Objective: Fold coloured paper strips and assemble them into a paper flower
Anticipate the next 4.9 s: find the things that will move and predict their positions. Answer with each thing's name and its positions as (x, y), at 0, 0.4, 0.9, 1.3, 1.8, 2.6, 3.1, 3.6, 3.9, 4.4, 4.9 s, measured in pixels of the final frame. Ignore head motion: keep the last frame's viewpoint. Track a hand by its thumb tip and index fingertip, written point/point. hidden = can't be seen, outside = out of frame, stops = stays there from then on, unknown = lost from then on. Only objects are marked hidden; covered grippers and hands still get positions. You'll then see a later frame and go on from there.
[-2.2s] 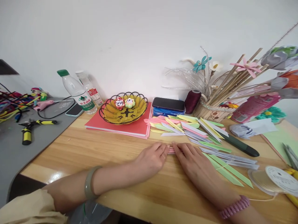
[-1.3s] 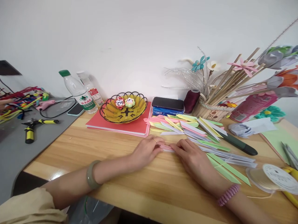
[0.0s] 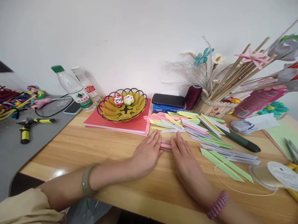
bundle of folded pink and white paper strips: (166, 145) (166, 146) (169, 146) (175, 152) (179, 151) (177, 162) (175, 154) (175, 161) (175, 166) (176, 161) (181, 136)
left hand: (162, 150)/(162, 136) (161, 147)/(163, 140) (163, 151)/(164, 138) (175, 150)/(173, 142) (178, 157)/(179, 153) (176, 157)/(166, 141) (173, 150)/(169, 138) (183, 161)/(189, 154) (184, 165)/(191, 156) (180, 157)/(186, 152) (194, 139)/(208, 140)
right hand: (182, 156)/(170, 140) (180, 151)/(169, 145) (177, 148)/(173, 147) (177, 150)/(171, 150) (185, 152)/(180, 150) (184, 163)/(169, 153) (178, 157)/(168, 152) (178, 161)/(172, 170) (176, 162)/(173, 175) (176, 156)/(173, 167) (184, 151)/(178, 150)

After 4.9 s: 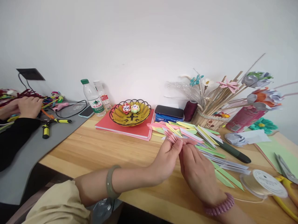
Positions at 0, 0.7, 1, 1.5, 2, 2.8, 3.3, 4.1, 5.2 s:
bundle of folded pink and white paper strips: (177, 139) (176, 137) (177, 142) (176, 142) (176, 142) (175, 141) (174, 139) (178, 151) (181, 141)
left hand: (185, 139)/(196, 142) (183, 128)/(181, 136) (184, 133)/(183, 140) (184, 134)/(181, 140) (183, 134)/(184, 139) (183, 129)/(180, 137) (184, 135)/(179, 141) (188, 155)/(179, 155) (185, 142)/(185, 153)
right hand: (179, 152)/(175, 153) (175, 155)/(183, 117) (175, 159)/(179, 123) (173, 158)/(179, 123) (174, 156)/(181, 125) (175, 155)/(185, 121) (186, 141)/(184, 124) (184, 151)/(181, 151) (190, 139)/(185, 134)

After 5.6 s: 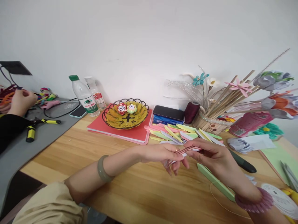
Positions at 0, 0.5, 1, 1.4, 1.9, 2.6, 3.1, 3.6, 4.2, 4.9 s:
bundle of folded pink and white paper strips: (183, 154) (184, 150) (185, 152) (181, 155) (179, 150) (179, 161) (179, 160) (167, 160) (166, 159) (161, 160)
left hand: (191, 156)/(184, 169) (184, 153)/(182, 162) (186, 153)/(187, 162) (186, 152)/(183, 163) (186, 150)/(182, 160) (188, 156)/(187, 167) (172, 160)/(173, 162) (167, 162)/(170, 157) (165, 156)/(164, 159) (160, 163)/(162, 153)
right hand: (187, 152)/(182, 150) (184, 149)/(181, 148) (186, 151)/(180, 148) (236, 161)/(237, 166) unknown

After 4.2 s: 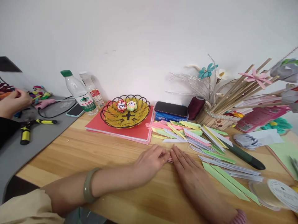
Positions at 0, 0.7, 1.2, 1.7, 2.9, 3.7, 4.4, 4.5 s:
bundle of folded pink and white paper strips: (170, 159) (165, 159) (163, 158) (164, 159) (163, 160) (163, 162) (166, 163) (166, 163)
left hand: (170, 156)/(168, 159) (164, 163)/(166, 152) (156, 158)/(157, 154) (156, 162)/(158, 154) (154, 162)/(157, 154) (162, 163)/(163, 162) (162, 165)/(167, 158) (162, 165)/(167, 159)
right hand: (185, 169)/(171, 153) (184, 168)/(170, 158) (184, 171)/(172, 158) (182, 172)/(172, 157) (178, 174)/(171, 158) (182, 177)/(170, 161) (179, 170)/(169, 161) (178, 169)/(169, 161)

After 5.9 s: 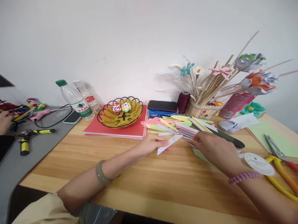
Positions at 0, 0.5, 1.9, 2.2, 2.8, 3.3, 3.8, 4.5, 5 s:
bundle of folded pink and white paper strips: (169, 143) (167, 140) (175, 142) (175, 141) (176, 144) (173, 140) (185, 158) (180, 161) (178, 149)
spool of cream thread: (256, 164) (256, 164) (236, 162) (234, 161) (234, 161) (234, 161) (236, 159) (230, 158) (227, 158)
left hand: (171, 143)/(170, 148) (171, 139)/(170, 144) (178, 141)/(179, 145) (178, 141)/(179, 143) (175, 137)/(180, 141) (177, 137)/(178, 141) (187, 157)/(186, 158) (186, 161)/(180, 158) (182, 145)/(177, 148)
right hand: (193, 139)/(198, 143) (194, 133)/(193, 133) (176, 141)/(176, 149) (176, 139)/(175, 146) (176, 141)/(177, 148) (178, 144)/(176, 147) (184, 156)/(181, 164) (182, 152)/(187, 162) (183, 159)/(180, 160)

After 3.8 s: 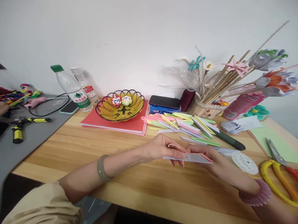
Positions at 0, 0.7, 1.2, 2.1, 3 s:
bundle of folded pink and white paper strips: (187, 157) (180, 160) (180, 148) (188, 158) (179, 151)
spool of cream thread: (242, 162) (235, 160) (231, 160) (231, 160) (224, 160)
left hand: (191, 158)/(188, 158) (187, 161)/(180, 156) (184, 144)/(178, 146) (191, 154)/(187, 155) (184, 146)/(175, 148)
right hand: (186, 156)/(182, 163) (183, 151)/(187, 161) (184, 158)/(180, 159) (193, 163)/(187, 170) (187, 163)/(180, 160)

